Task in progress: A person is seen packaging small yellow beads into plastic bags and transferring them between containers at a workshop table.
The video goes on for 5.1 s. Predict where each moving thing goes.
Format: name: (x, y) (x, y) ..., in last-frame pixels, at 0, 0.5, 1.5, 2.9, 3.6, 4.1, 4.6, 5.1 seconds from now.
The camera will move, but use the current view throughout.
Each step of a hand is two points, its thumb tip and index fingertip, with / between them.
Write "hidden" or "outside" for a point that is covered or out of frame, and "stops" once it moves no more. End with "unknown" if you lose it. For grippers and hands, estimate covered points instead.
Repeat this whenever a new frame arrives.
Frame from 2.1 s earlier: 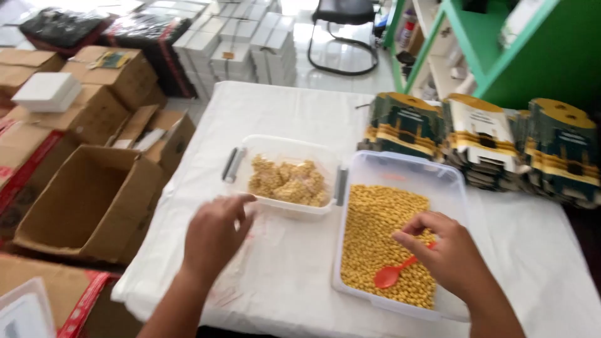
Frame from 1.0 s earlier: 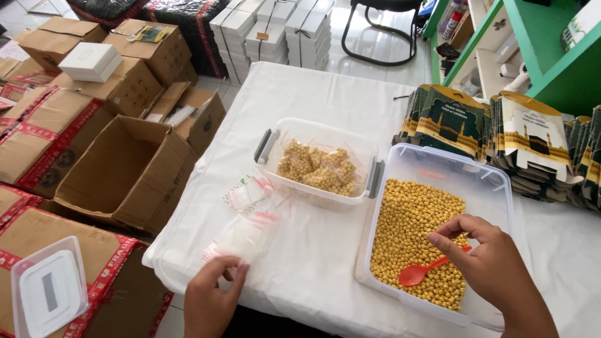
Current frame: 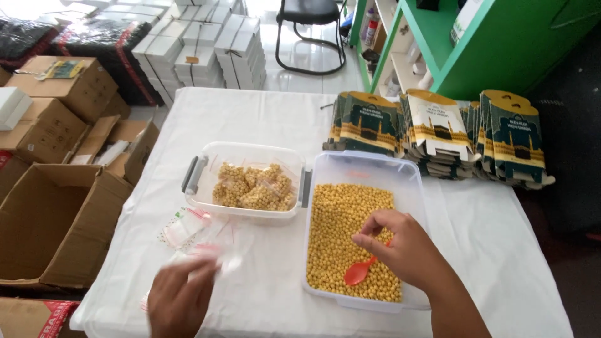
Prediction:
small clear zip bag: (224, 263) (195, 305) (363, 211) stops
left hand: (214, 272)/(216, 265) (196, 311)/(194, 309) (356, 198)/(362, 205) (367, 221)/(358, 226) (366, 217)/(361, 220) (362, 216)/(363, 214) (372, 218)/(360, 224) (370, 215)/(361, 221)
right hand: (354, 235)/(365, 244) (351, 237)/(363, 244) (367, 214)/(364, 216) (357, 222)/(379, 238) (357, 220)/(375, 235) (368, 221)/(366, 226) (359, 222)/(360, 228) (369, 214)/(365, 224)

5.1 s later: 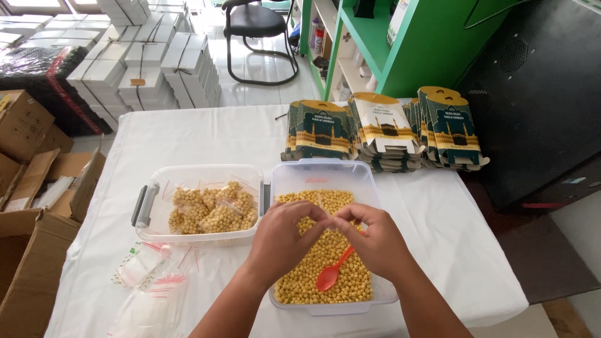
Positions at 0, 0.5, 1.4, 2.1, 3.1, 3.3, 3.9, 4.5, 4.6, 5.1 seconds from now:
small clear zip bag: (328, 213) (327, 221) (336, 232) (335, 238) (341, 244) (345, 243) (338, 234) (322, 216) (318, 212) (312, 207)
left hand: (332, 220)/(325, 226) (327, 224)/(325, 227) (335, 250)/(330, 243) (334, 239)/(336, 222) (345, 248)/(345, 232) (344, 248)/(345, 236) (347, 246)/(345, 227) (332, 218)/(324, 203) (333, 218)/(324, 202) (326, 214)/(315, 194)
right hand: (332, 218)/(330, 229) (323, 230)/(319, 227) (330, 229)/(334, 240) (334, 233)/(343, 243) (331, 238)/(322, 214) (333, 236)/(324, 211) (329, 223)/(328, 207) (336, 230)/(326, 235) (349, 249)/(346, 258) (344, 233)/(340, 242)

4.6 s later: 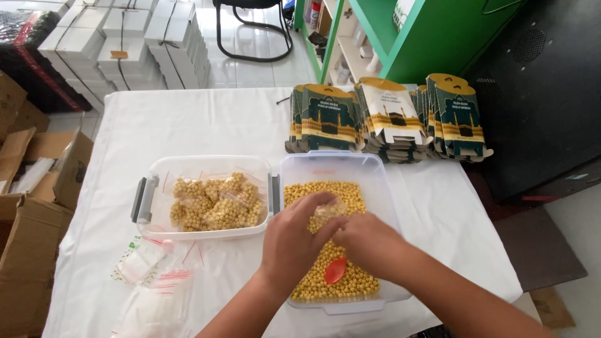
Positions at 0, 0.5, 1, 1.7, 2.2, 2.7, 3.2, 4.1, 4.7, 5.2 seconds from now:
red plastic spoon: (340, 262) (337, 266) (334, 271) (377, 207) (381, 206) (374, 197) (353, 263) (382, 203) (319, 225) (334, 270)
small clear zip bag: (328, 212) (322, 207) (325, 216) (333, 225) (335, 224) (331, 225) (331, 218) (334, 226) (329, 216) (326, 214)
left hand: (343, 219)/(333, 201) (337, 215)/(325, 193) (342, 216)/(330, 203) (352, 232)/(335, 214) (349, 231)/(334, 215) (350, 232)/(333, 216) (344, 221)/(331, 210) (351, 233)/(332, 217) (347, 223)/(330, 207) (344, 219)/(326, 202)
right hand: (354, 244)/(350, 253) (348, 228)/(344, 238) (344, 268)/(343, 272) (391, 202)/(388, 210) (392, 202)/(399, 211) (381, 197)/(388, 203) (366, 248)/(370, 254) (394, 199)/(397, 209) (338, 220)/(337, 222) (343, 262)/(352, 265)

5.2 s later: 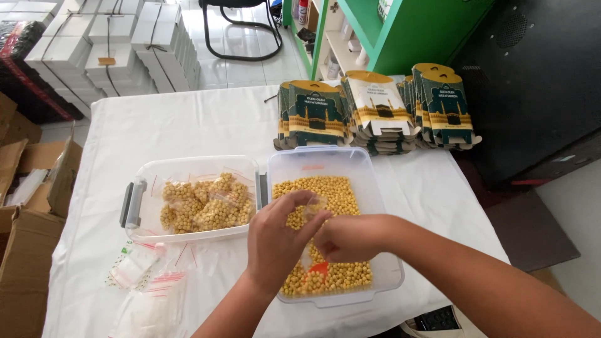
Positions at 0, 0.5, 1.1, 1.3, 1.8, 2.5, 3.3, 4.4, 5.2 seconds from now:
red plastic spoon: (323, 265) (368, 200) (357, 208) (336, 249) (313, 261) stops
small clear zip bag: (311, 210) (313, 219) (313, 217) (311, 212) (312, 212) (314, 217) (299, 219) (208, 198) (208, 198)
left hand: (329, 214)/(310, 198) (337, 225)/(318, 209) (333, 224)/(315, 210) (332, 220)/(312, 211) (304, 210)/(307, 203) (308, 209)/(309, 209) (301, 214)/(297, 220) outside outside
right hand: (333, 256)/(341, 260) (381, 197)/(390, 208) (372, 200)/(375, 213) (344, 240)/(352, 255) (307, 226)/(299, 224) (323, 207)/(324, 214) (306, 221)/(321, 229) (314, 238)/(333, 243) (314, 239)/(333, 243)

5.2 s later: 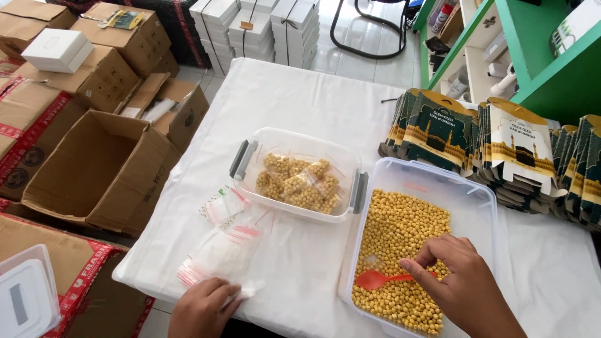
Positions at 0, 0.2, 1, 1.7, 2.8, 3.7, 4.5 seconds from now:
small clear zip bag: (242, 292) (243, 287) (424, 267) (441, 227) (435, 242) (445, 247) (428, 218)
left hand: (243, 294)/(236, 290) (234, 297)/(238, 282) (427, 249)/(427, 250) (448, 243)/(435, 237) (436, 248)/(447, 238) (454, 264)/(466, 250) (439, 228)/(438, 212)
right hand: (404, 262)/(422, 276) (405, 265)/(420, 277) (442, 253)/(433, 253) (434, 238)/(438, 258) (434, 238)/(430, 247) (442, 241)/(440, 256) (419, 284)/(416, 290)

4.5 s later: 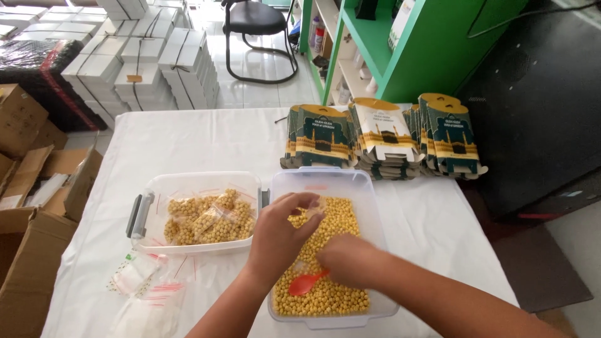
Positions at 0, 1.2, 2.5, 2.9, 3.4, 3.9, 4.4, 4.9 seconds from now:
red plastic spoon: (316, 278) (311, 274) (368, 214) (331, 286) (352, 244) (367, 219) (357, 206) (315, 277)
small clear zip bag: (313, 208) (308, 209) (316, 225) (315, 220) (313, 223) (315, 225) (310, 221) (308, 216)
left hand: (321, 213)/(319, 201) (314, 214)/(312, 198) (322, 221)/(322, 218) (321, 221)/(320, 210) (319, 223)/(321, 208) (322, 224)/(322, 209) (318, 222)/(316, 207) (317, 219)/(313, 202)
right hand: (336, 268)/(336, 274) (335, 267)/(336, 277) (375, 211)/(392, 224) (353, 273)/(358, 286) (363, 241)/(367, 246) (377, 211)/(374, 223) (370, 205)/(380, 213) (324, 273)/(331, 273)

